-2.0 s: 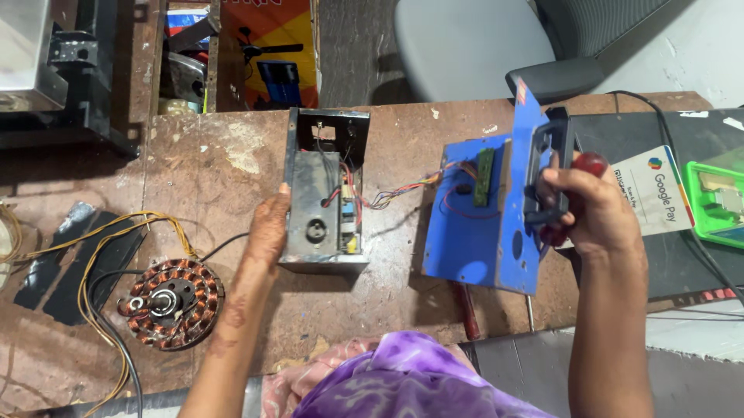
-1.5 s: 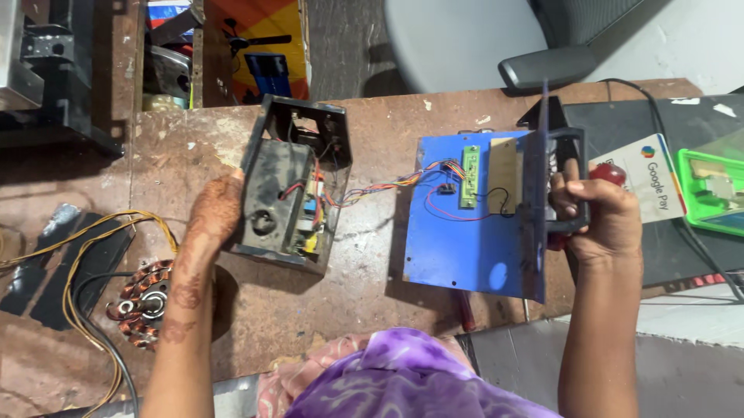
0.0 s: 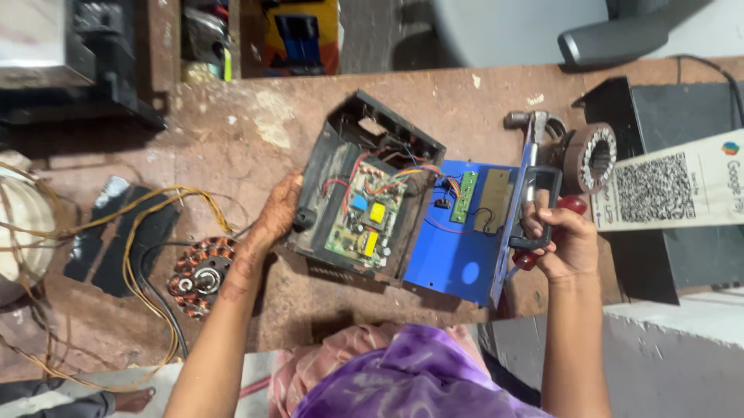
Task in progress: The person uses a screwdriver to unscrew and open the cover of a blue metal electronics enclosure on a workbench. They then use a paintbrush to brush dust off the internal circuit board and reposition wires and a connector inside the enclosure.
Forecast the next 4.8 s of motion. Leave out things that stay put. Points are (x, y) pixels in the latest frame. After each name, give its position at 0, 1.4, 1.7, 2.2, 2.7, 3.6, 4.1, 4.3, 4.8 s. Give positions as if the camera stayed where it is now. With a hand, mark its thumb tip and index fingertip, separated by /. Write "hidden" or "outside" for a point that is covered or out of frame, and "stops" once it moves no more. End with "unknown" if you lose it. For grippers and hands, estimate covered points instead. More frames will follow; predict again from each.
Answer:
blue metal cover with handle: (474, 232) (457, 231) (450, 232) stops
black metal enclosure with circuit board: (363, 195) (348, 192) (344, 195) (343, 200) (349, 202) (357, 202) (361, 212) (368, 217) (378, 218)
red-handled screwdriver: (549, 232) (513, 190) (509, 184) stops
paintbrush with red handle: (505, 304) (505, 304) (505, 304) (552, 245) (457, 118) (283, 1) (330, 89) (313, 93) (297, 81)
left hand: (302, 179)/(313, 171) (322, 198)/(311, 167) (316, 206)/(304, 174) (310, 200)/(301, 179) (369, 193)/(365, 124) (327, 144)/(329, 122) (319, 147)/(308, 114) (326, 150)/(307, 127) (326, 175)/(317, 152)
right hand: (547, 211)/(546, 216) (506, 201)/(519, 180) (507, 241)/(516, 214) (544, 277)/(553, 260) (541, 228)/(538, 201) (440, 166)/(442, 150) (388, 177)/(386, 163) (378, 157)/(377, 141) (379, 162)/(384, 150)

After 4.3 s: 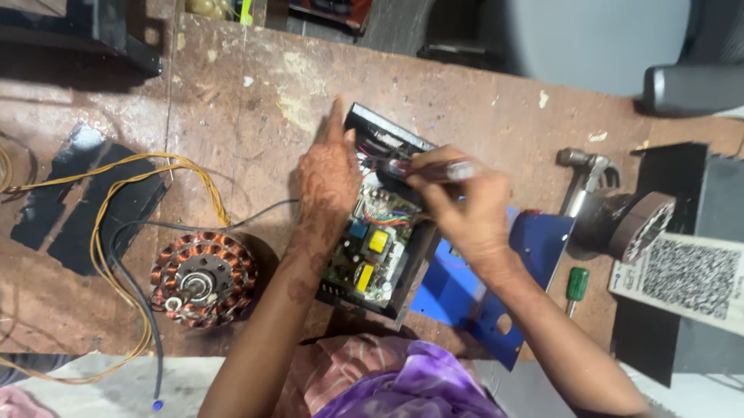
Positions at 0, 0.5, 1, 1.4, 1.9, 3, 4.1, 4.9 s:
black metal enclosure with circuit board: (381, 221) (389, 218) (391, 213) (392, 212) (396, 208) (384, 207) (379, 230) (379, 230)
paintbrush with red handle: (424, 172) (449, 209) (557, 219) (503, 189) (489, 124) (462, 300) (509, 295) (494, 283)
multicolored wire bundle: (395, 218) (395, 218) (395, 218) (395, 218) (395, 218) (413, 172) (417, 172) (420, 174)
left hand: (351, 134)/(334, 99) (343, 159)/(336, 128) (352, 174)/(345, 140) (354, 167)/(347, 146) (353, 157)/(345, 140) (389, 161)/(388, 159) (395, 154)/(389, 151) (396, 159)/(388, 155)
right hand: (423, 180)/(427, 161) (425, 187)/(435, 176) (535, 218)/(567, 213) (492, 180)/(522, 181) (473, 143)/(501, 125) (474, 306)/(489, 300) (488, 275)/(542, 274) (496, 275)/(546, 276)

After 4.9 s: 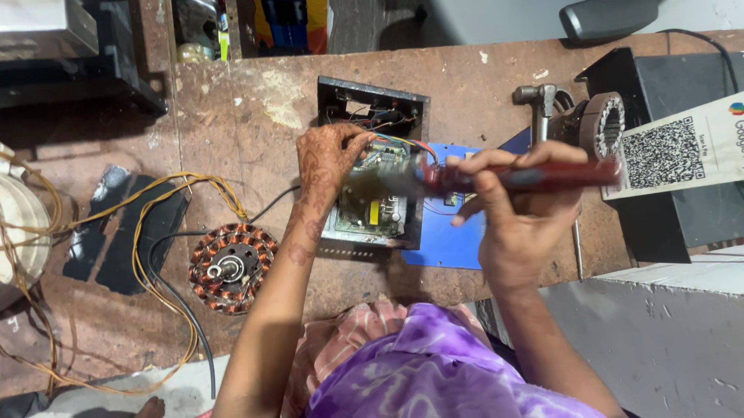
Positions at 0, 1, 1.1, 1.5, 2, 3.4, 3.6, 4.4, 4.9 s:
paintbrush with red handle: (477, 179) (463, 185) (491, 167) (425, 152) (426, 161) (400, 173) (380, 161) (365, 159) (437, 158)
multicolored wire bundle: (398, 138) (394, 144) (394, 144) (390, 141) (387, 143) (378, 153) (368, 170) (381, 152) (389, 141)
left hand: (375, 135)/(369, 137) (372, 156)/(373, 149) (368, 158)/(371, 154) (368, 150)/(370, 147) (368, 146)/(371, 146) (371, 160)/(373, 157) (372, 161)/(374, 156) (370, 141)/(367, 143) (370, 142)/(372, 142)
right hand: (476, 171)/(516, 158) (470, 174)/(492, 163) (461, 144)/(487, 135) (436, 98)/(441, 104) (433, 141)/(444, 137) (388, 186)/(382, 161) (375, 196)/(385, 163) (352, 173)/(371, 152) (411, 181)/(432, 141)

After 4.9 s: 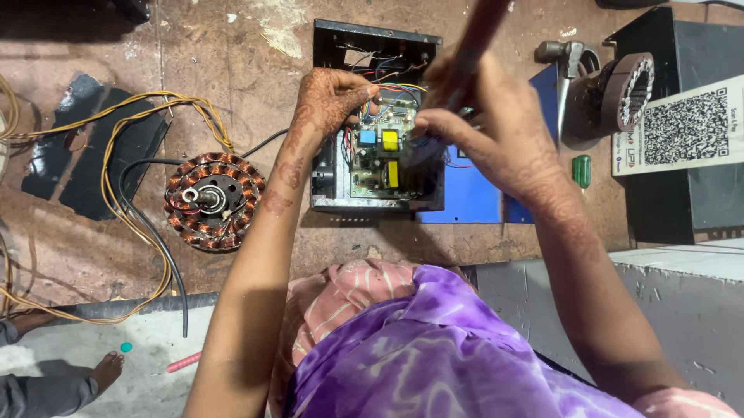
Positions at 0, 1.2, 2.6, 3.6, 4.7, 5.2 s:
paintbrush with red handle: (453, 93) (448, 90) (455, 122) (389, 114) (452, 158) (451, 180)
multicolored wire bundle: (398, 86) (392, 87) (385, 86) hidden (454, 89) (454, 89)
left hand: (376, 87)/(378, 88) (378, 87)/(380, 90) (385, 83)/(386, 85) (391, 86)/(382, 92) (341, 85)/(302, 65) (311, 71)/(301, 73)
right hand: (422, 118)/(450, 74) (415, 87)/(438, 59) (472, 96)/(488, 87) (356, 80)/(343, 69) (428, 144)/(450, 123) (422, 154)/(432, 158)

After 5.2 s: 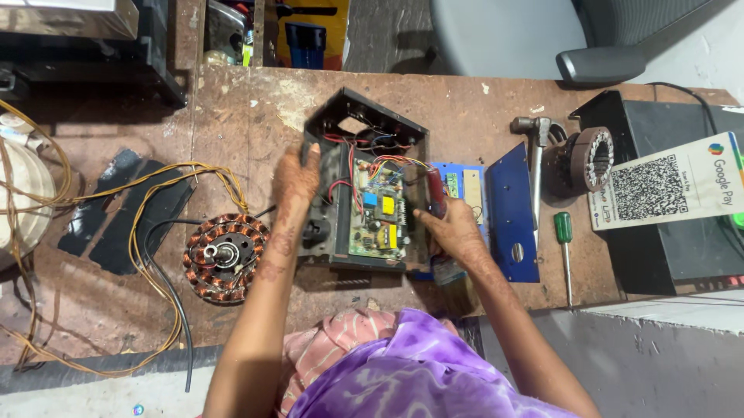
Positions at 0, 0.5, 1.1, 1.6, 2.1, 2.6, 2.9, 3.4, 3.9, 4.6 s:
black metal enclosure with circuit board: (365, 186) (367, 195) (373, 189) (369, 188) (372, 193) (373, 196) (375, 194) (378, 194) (374, 191) (374, 187)
paintbrush with red handle: (444, 238) (439, 244) (511, 141) (408, 226) (453, 183) (447, 184) (514, 134) (432, 160) (489, 159) (446, 176)
left hand: (318, 145)/(309, 146) (344, 152)/(329, 128) (362, 133)/(334, 114) (338, 135)/(335, 135) (345, 143)/(343, 137) (348, 157)/(341, 141) (351, 154)/(345, 142) (353, 151)/(345, 137) (345, 140)/(337, 131) (355, 117)/(345, 105)
right hand: (417, 215)/(426, 218) (409, 216)/(410, 214) (548, 113)/(497, 120) (409, 229)/(401, 227) (462, 183)/(448, 191) (434, 160)/(452, 184) (516, 102)/(522, 97) (443, 121)/(448, 138) (446, 148)/(445, 168) (420, 161)/(423, 181)

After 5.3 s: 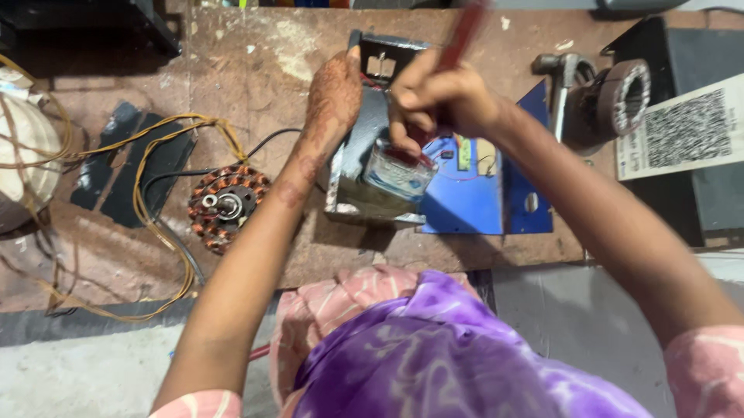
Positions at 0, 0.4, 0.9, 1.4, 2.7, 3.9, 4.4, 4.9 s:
paintbrush with red handle: (421, 122) (505, 70) (599, 184) (509, 173) (418, 42) (523, 92) (473, 128) (487, 162)
left hand: (354, 49)/(353, 63) (355, 51)/(357, 60) (360, 50)/(357, 59) (361, 51)/(361, 61) (368, 45)/(372, 56) (367, 50)/(363, 59) stops
right hand: (408, 110)/(429, 134) (489, 78)/(496, 110) (533, 195)/(547, 208) (506, 130)/(492, 165) outside (500, 46)/(490, 87) (508, 105)/(494, 127) (461, 210)/(460, 190)

